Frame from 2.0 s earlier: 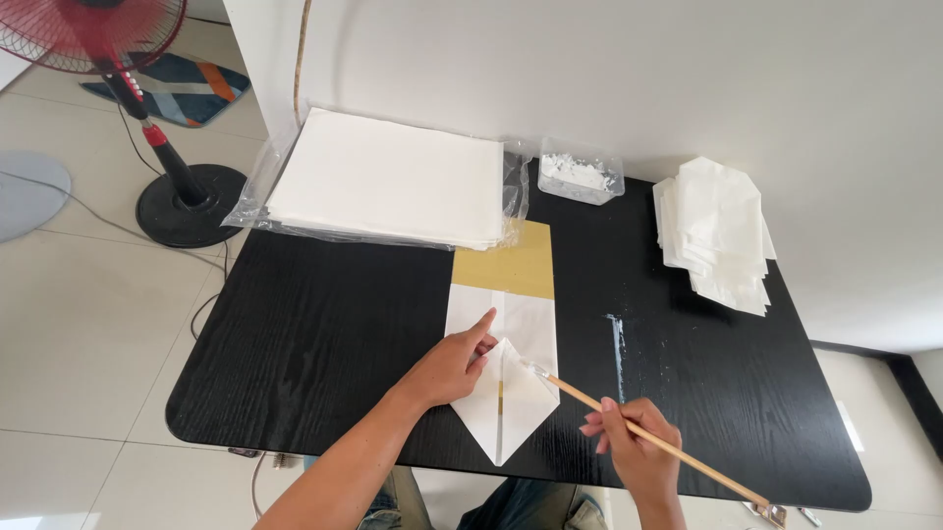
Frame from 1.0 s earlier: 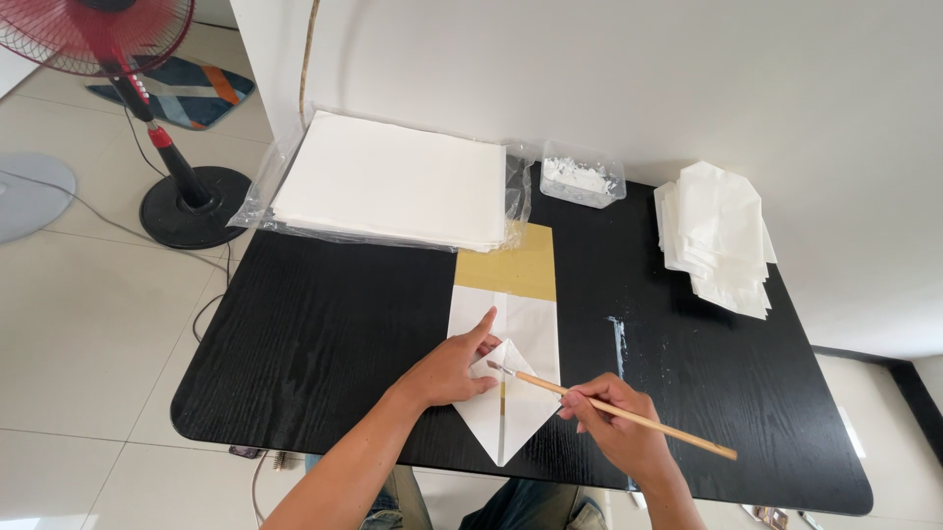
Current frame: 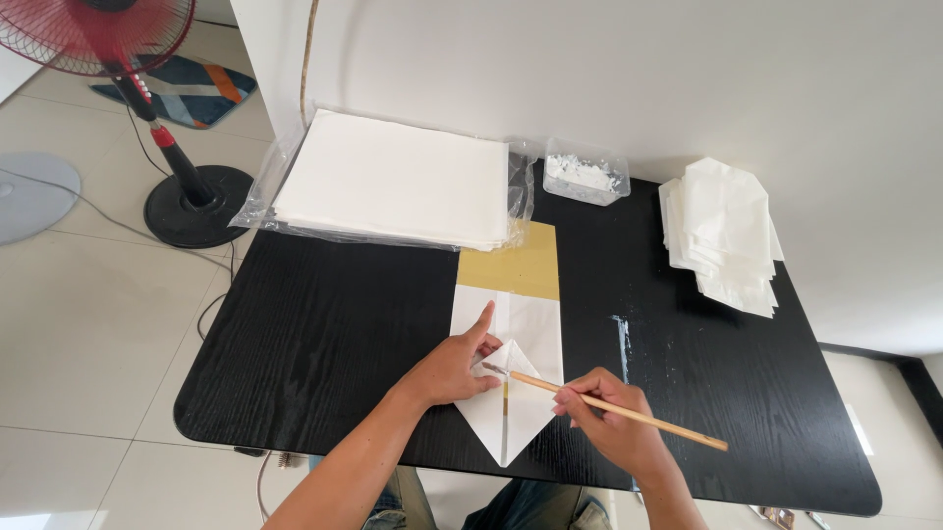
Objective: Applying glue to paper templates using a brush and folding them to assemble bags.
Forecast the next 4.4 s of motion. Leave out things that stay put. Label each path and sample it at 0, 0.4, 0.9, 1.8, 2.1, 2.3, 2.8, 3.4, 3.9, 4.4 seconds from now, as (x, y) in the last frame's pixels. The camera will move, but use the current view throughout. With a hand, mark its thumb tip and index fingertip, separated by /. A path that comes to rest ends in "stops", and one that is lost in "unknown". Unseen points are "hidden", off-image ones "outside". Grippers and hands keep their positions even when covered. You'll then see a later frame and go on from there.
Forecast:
long wooden glue brush: (607, 406) (624, 398) (609, 408) (637, 410) (623, 404) (647, 411) (616, 401) (616, 405) (631, 403) (644, 368)
right hand: (559, 397)/(563, 399) (580, 384)/(581, 382) (569, 393)/(573, 403) (593, 392)/(596, 402) (583, 389)/(586, 398) (607, 395)/(609, 406) (577, 386)/(578, 393) (577, 389)/(579, 398) (588, 395)/(589, 397) (593, 367)/(596, 368)

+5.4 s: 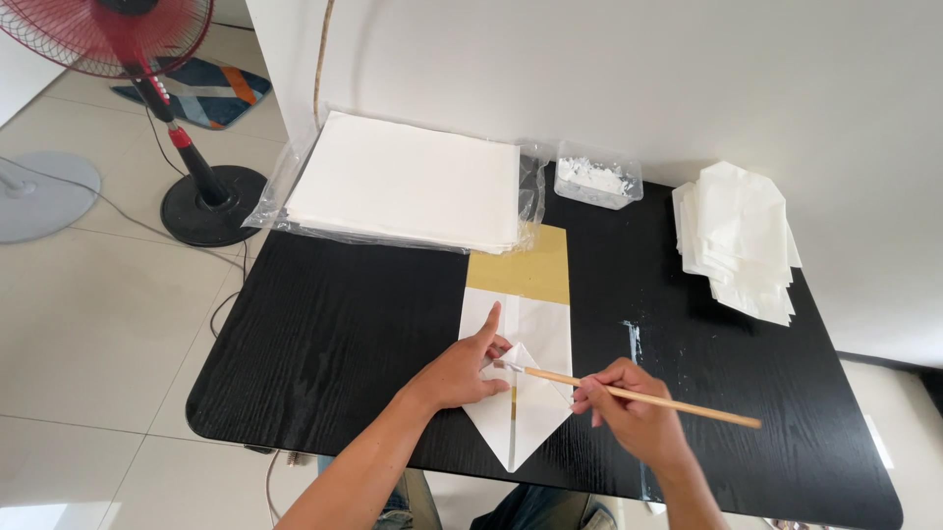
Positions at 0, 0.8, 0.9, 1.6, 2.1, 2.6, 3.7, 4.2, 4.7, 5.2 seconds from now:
long wooden glue brush: (631, 395) (680, 418) (684, 416) (613, 343) (641, 333) (626, 352) (621, 326) (709, 313) (648, 214) (618, 203)
left hand: (511, 389)/(497, 302) (513, 389)/(498, 301) (513, 389)/(499, 301) (506, 390)/(498, 306) (505, 390)/(490, 302) (505, 391)/(484, 296) (512, 387)/(486, 292) (515, 393)/(496, 298) (514, 395)/(521, 338) (508, 392)/(524, 371)
right hand: (587, 385)/(589, 392) (631, 400)/(636, 414) (635, 397)/(638, 409) (573, 358)/(589, 370) (588, 341)/(594, 349) (582, 356)/(580, 355) (573, 333)/(581, 341) (663, 291)/(662, 285) (639, 204)/(630, 196) (600, 199)/(622, 186)

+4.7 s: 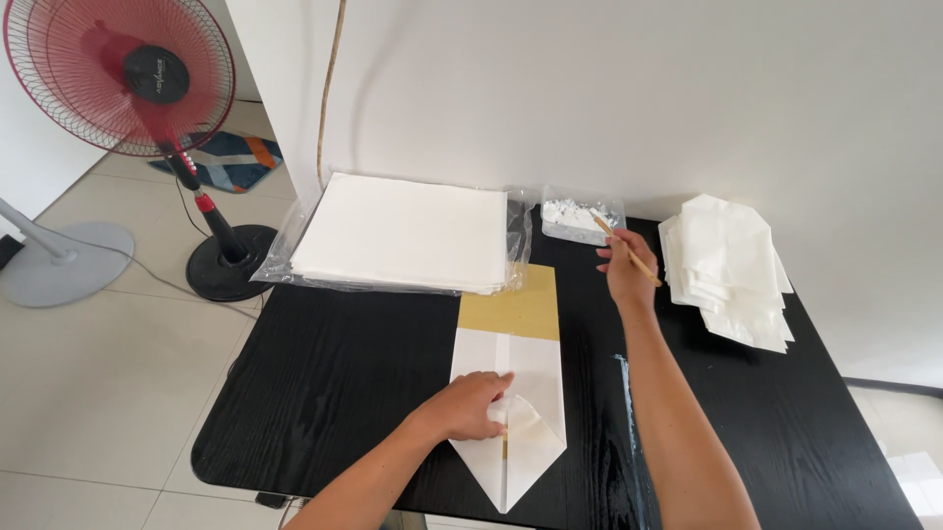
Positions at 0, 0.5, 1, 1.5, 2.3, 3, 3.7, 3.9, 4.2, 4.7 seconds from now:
long wooden glue brush: (626, 249) (603, 239) stops
white and yellow paper bag template: (508, 374) (507, 371) (506, 372) (505, 373) (504, 372) (504, 375) (507, 403) stops
left hand: (506, 432)/(513, 374) (500, 429)/(516, 407) (491, 425)/(497, 388) (491, 427)/(494, 396) (489, 413)/(501, 376) (496, 469)/(503, 431) (479, 520)/(501, 489) (471, 513)/(491, 494) (476, 516)/(492, 500) (490, 490)/(490, 490)
right hand: (617, 239)/(609, 233) (586, 236)/(607, 223) (544, 427)/(535, 387) (531, 431)/(527, 409) (517, 417)/(520, 405) (530, 453)/(509, 433) outside/(504, 494) outside/(507, 504) (522, 527)/(513, 501) (516, 507)/(516, 495)

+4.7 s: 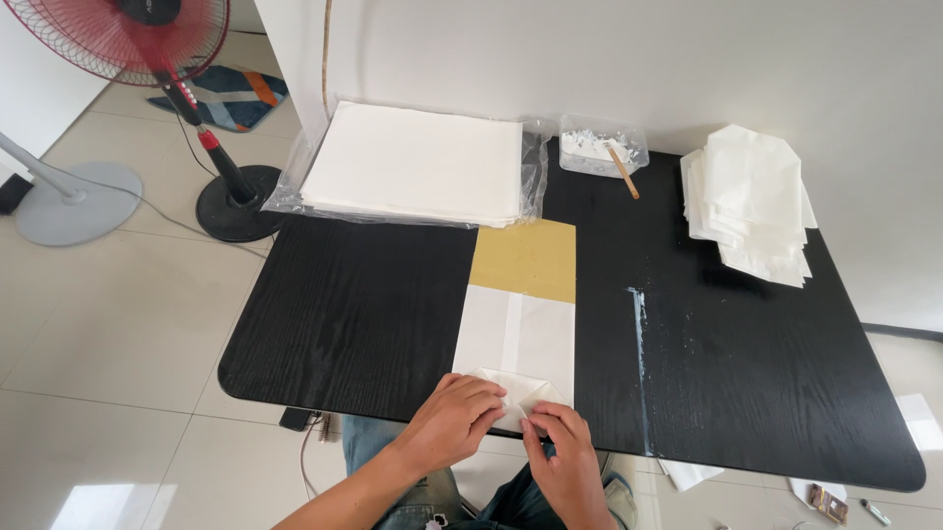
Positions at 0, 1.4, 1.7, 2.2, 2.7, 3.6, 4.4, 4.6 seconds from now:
left hand: (500, 412)/(500, 413) (501, 394)/(493, 394) (492, 401)/(503, 396) (475, 415)/(496, 409) (468, 424)/(470, 423) (482, 434)/(491, 435) (488, 442)/(498, 440) (490, 443)/(498, 440)
right hand: (524, 428)/(525, 418) (512, 394)/(528, 407) (512, 392)/(531, 403) (531, 430)/(536, 409) (530, 442)/(526, 432) (523, 457)/(521, 444) (507, 462)/(501, 456) (516, 461)/(517, 444)

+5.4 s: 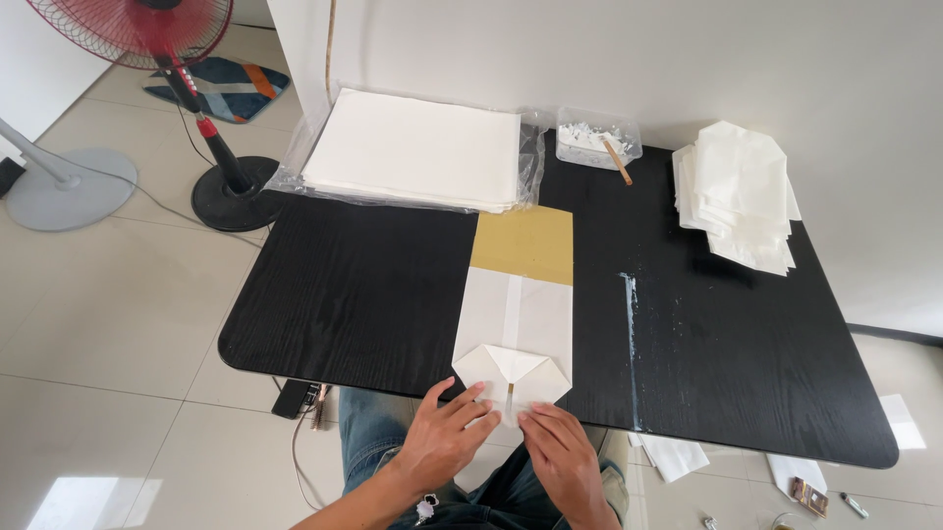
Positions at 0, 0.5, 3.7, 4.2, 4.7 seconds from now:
long wooden glue brush: (616, 160) (616, 160) (696, 231) (714, 423) (661, 455)
left hand: (484, 419)/(496, 417) (494, 400)/(503, 377) (490, 386)/(501, 382) (505, 405)/(501, 403) (522, 413)/(503, 350)
right hand: (522, 433)/(519, 416) (532, 410)/(529, 396) (660, 228)/(653, 216) (627, 400)/(625, 384) (571, 424)/(558, 409)

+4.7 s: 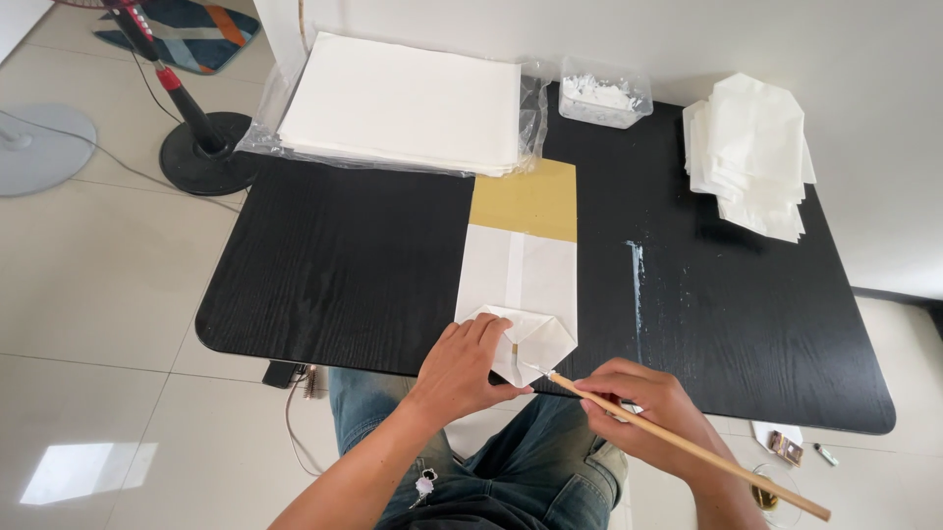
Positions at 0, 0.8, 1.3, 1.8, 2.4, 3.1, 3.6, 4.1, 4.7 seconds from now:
long wooden glue brush: (681, 442) (667, 431) (700, 423) (653, 413) (698, 434) (670, 436) (663, 405) (661, 416) (693, 401)
right hand: (584, 408)/(570, 393) (575, 410)/(558, 413) (594, 391)/(585, 390) (567, 398)/(554, 398) (591, 414)/(582, 412) (581, 421)/(569, 428) (573, 386)/(562, 385) (570, 402)/(560, 402) (597, 389)/(578, 385)

